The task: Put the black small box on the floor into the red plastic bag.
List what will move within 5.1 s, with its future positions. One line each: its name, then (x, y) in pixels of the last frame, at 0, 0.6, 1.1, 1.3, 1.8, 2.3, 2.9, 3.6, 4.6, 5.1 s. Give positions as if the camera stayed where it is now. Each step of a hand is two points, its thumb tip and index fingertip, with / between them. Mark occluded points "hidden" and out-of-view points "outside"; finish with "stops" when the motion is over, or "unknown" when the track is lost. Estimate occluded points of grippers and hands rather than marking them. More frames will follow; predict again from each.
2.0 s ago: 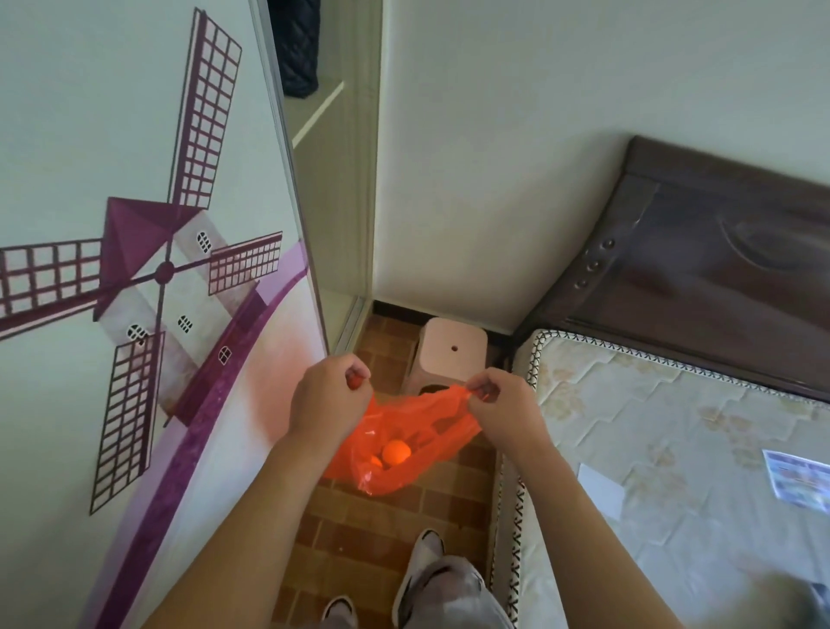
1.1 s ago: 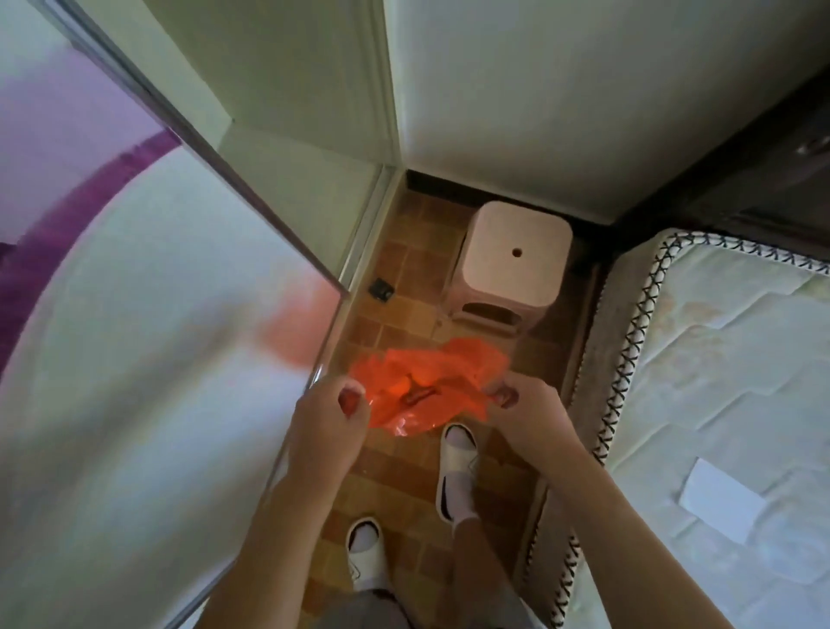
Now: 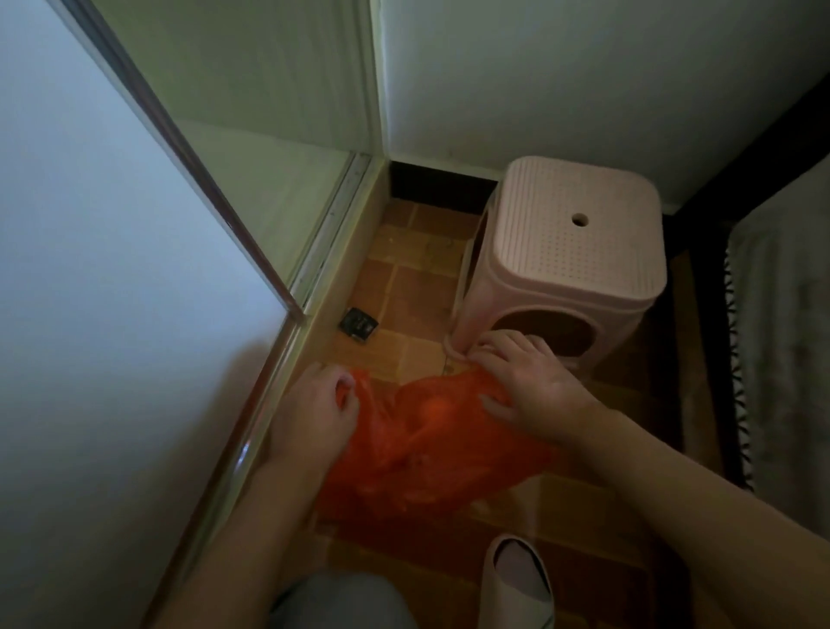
red plastic bag: (428, 444) (420, 469) (424, 464) (424, 458) (430, 453) (421, 447) (416, 457) (431, 449) (419, 455) (421, 459)
left hand: (353, 391)/(357, 389) (342, 417)/(354, 399) (413, 457)/(403, 414) (402, 479)/(401, 424) (383, 418)/(380, 424) (327, 409)/(325, 407) (401, 448)/(413, 417) (382, 395)/(405, 370) (378, 481)/(381, 409) (395, 458)/(405, 401)
right hand: (477, 396)/(464, 350) (438, 486)/(418, 422) (452, 421)/(444, 405) (465, 392)/(460, 372) (471, 406)/(476, 362) (459, 477)/(445, 409) (436, 463)/(434, 407) (479, 523)/(451, 450) (459, 448)/(453, 377) (452, 451)/(471, 380)

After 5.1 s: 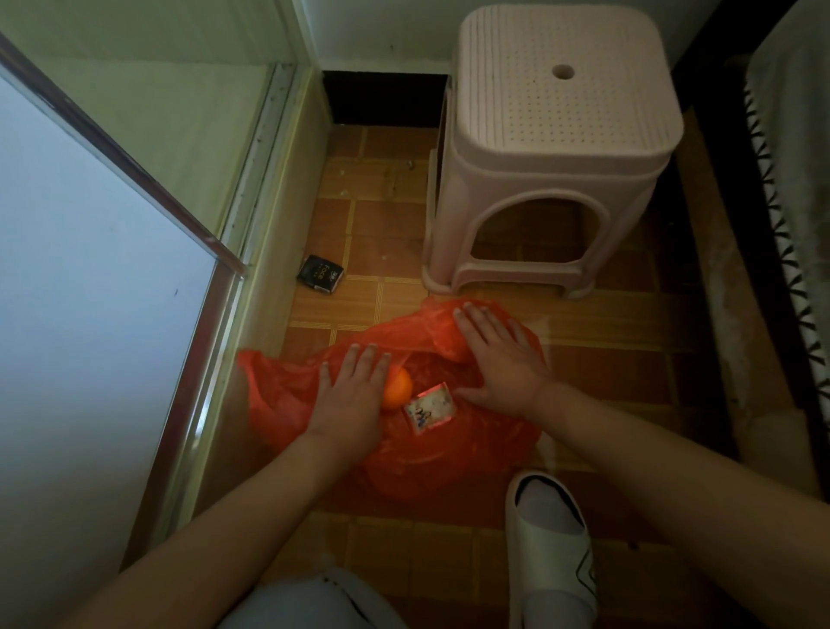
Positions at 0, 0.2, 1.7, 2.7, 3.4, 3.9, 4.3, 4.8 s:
red plastic bag: (415, 405) (417, 403) (413, 410) (405, 419) stops
small black box: (320, 274) (320, 274) (320, 274) (320, 274) (346, 305) (351, 302) (383, 335) (436, 416)
left hand: (386, 411)/(386, 345) (414, 432)/(390, 347) (378, 470)/(367, 365) (318, 404)/(302, 362) (305, 403)/(296, 361) (308, 405)/(301, 362) (344, 395)/(339, 350) (342, 412)/(334, 364)
right hand: (451, 391)/(460, 305) (443, 433)/(443, 327) (479, 443)/(472, 347) (356, 325)/(339, 283) (348, 320)/(348, 301) (362, 317)/(343, 295) (390, 351)/(365, 314) (446, 432)/(419, 398)

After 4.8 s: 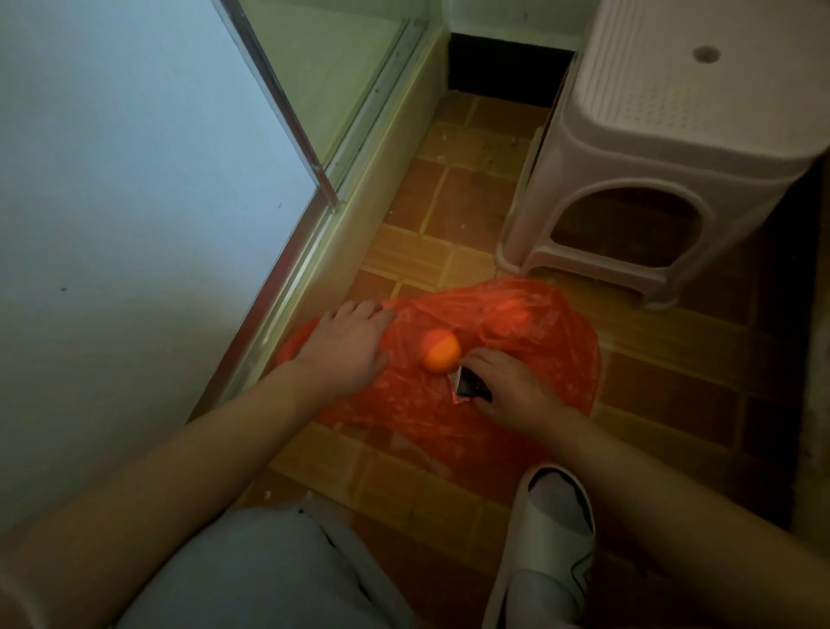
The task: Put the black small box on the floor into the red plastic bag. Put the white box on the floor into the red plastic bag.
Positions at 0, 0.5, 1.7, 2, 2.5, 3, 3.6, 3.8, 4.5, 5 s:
red plastic bag: (447, 376) (447, 376) (441, 374) (444, 371) (443, 360) (437, 300) hidden hidden hidden hidden
small black box: (473, 384) (467, 394) (470, 393) (470, 393) (470, 393) (462, 364) hidden hidden hidden hidden
left hand: (389, 348)/(393, 305) (380, 354)/(385, 312) (362, 317)/(354, 302) (362, 313)/(356, 301) (372, 318)/(368, 308) (302, 299)/(300, 270) unknown
right hand: (478, 400)/(462, 363) (477, 384)/(467, 356) (467, 310)/(456, 293) (462, 313)/(449, 298) (457, 301)/(449, 295) (573, 261)/(547, 248) unknown

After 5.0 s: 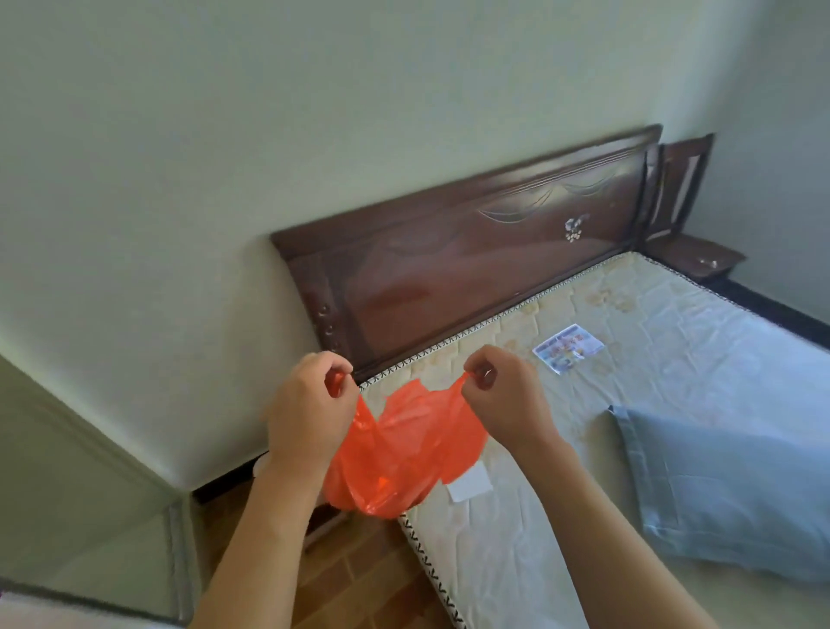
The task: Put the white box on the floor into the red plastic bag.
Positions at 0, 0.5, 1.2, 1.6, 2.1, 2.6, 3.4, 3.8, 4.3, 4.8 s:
red plastic bag: (405, 449) (527, 433) outside outside hidden hidden hidden hidden hidden hidden
left hand: (343, 381)/(349, 373) (498, 338)/(504, 335) outside outside unknown
right hand: (476, 385)/(466, 375) (620, 414)/(621, 405) outside unknown

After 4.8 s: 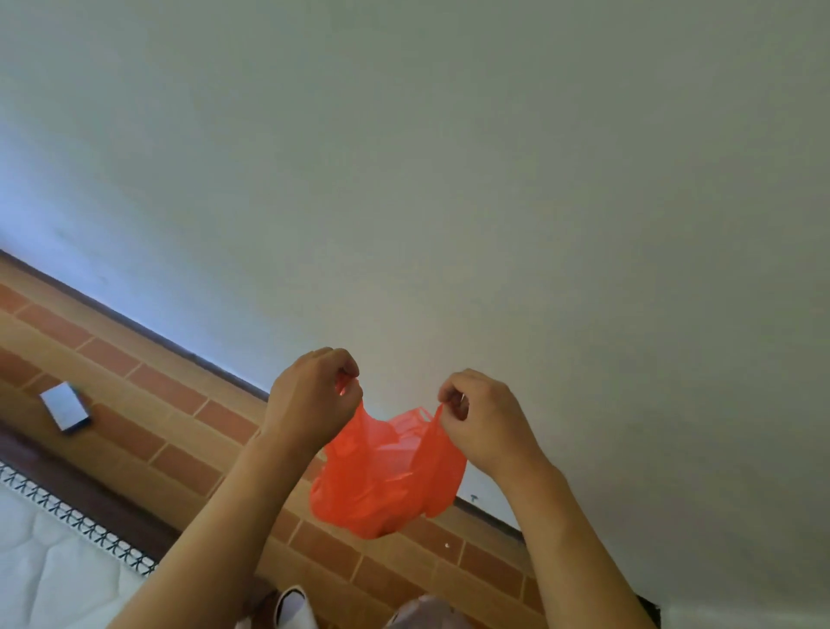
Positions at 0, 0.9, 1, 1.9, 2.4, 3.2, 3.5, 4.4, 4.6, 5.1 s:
red plastic bag: (386, 473) (305, 381) (300, 384) (147, 294) (59, 230) outside (20, 295) (77, 363) (95, 376) (105, 396)
small black box: hidden hidden hidden hidden hidden hidden (85, 353) (112, 386) (123, 395) (142, 404)
left hand: (348, 387)/(354, 382) (224, 360)/(223, 353) (215, 363)/(216, 356) (84, 287)/(83, 283) outside outside outside (29, 387)/(25, 381) (45, 391)/(43, 390) (37, 404)/(42, 402)
right hand: (448, 407)/(442, 406) (325, 308)/(320, 310) (313, 305)/(308, 306) (185, 247)/(175, 246) (93, 191)/(82, 190) (54, 234)/(40, 233) (67, 264)/(56, 263) (92, 332)/(86, 333) (96, 347)/(89, 349) (116, 393)/(97, 382)

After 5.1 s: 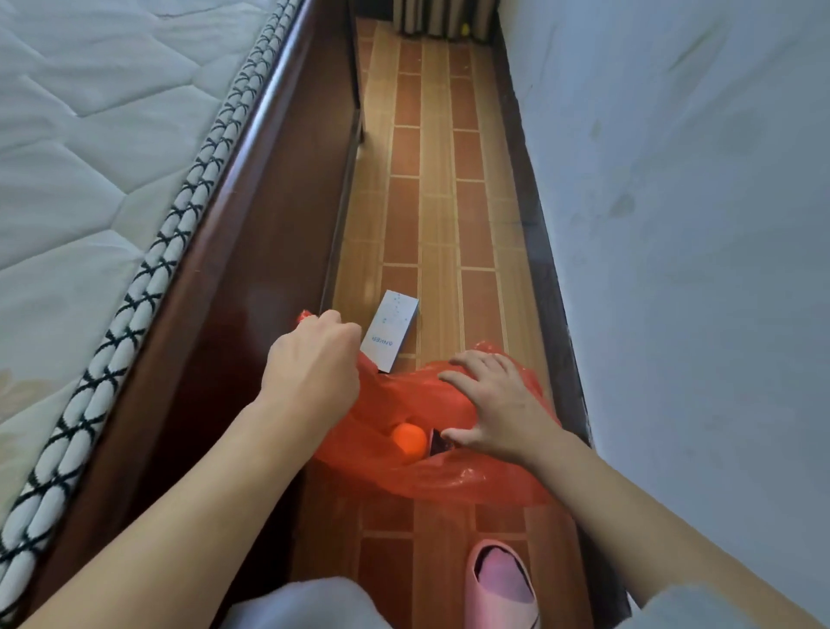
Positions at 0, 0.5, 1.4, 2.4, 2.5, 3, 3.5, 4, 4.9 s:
red plastic bag: (425, 434) (416, 432) (426, 440) (444, 471) (442, 470) (443, 466) (442, 467) (437, 453) (442, 458)
left hand: (339, 351)/(347, 353) (399, 425)/(388, 364) (396, 435)/(402, 404) (423, 455)/(435, 437) (419, 457)/(433, 439) (419, 452)/(422, 402) (414, 419)/(420, 389) (391, 463)/(398, 407) (394, 516)/(383, 427)
right hand: (443, 435)/(442, 377) (435, 430)/(433, 368) (422, 446)/(416, 387) (485, 411)/(499, 377) (467, 424)/(480, 380) (476, 436)/(500, 386) (445, 443)/(445, 377) (465, 374)/(462, 360) (455, 511)/(463, 420)

